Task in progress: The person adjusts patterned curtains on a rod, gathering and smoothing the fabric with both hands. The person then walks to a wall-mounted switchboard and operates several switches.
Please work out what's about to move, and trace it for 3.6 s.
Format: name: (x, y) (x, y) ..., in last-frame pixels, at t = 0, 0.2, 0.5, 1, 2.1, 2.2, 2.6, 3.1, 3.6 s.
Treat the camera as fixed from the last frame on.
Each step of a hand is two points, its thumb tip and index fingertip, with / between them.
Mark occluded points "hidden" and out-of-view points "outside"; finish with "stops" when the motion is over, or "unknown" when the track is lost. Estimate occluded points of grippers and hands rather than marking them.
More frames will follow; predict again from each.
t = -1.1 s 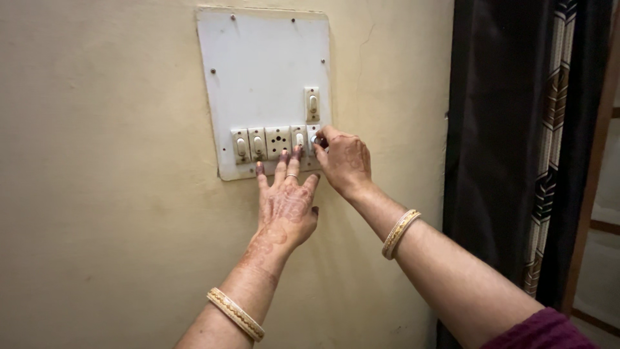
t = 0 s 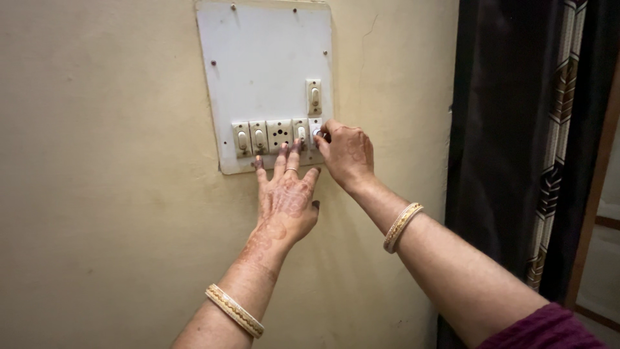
left hand: (313, 205)/(316, 170) (313, 205)/(316, 170) (312, 203)/(316, 169) (313, 205)/(315, 168) (310, 205)/(315, 169) (308, 207)/(314, 171) (312, 208)/(316, 170) (316, 215)/(309, 162) (388, 261)/(386, 203)
right hand: (315, 137)/(323, 132) (314, 137)/(323, 132) (314, 137)/(324, 133) (316, 140)/(326, 133) (315, 138)/(326, 137) (315, 138)/(326, 135) (315, 138)/(326, 134) (326, 189)/(327, 162) (398, 255)/(396, 207)

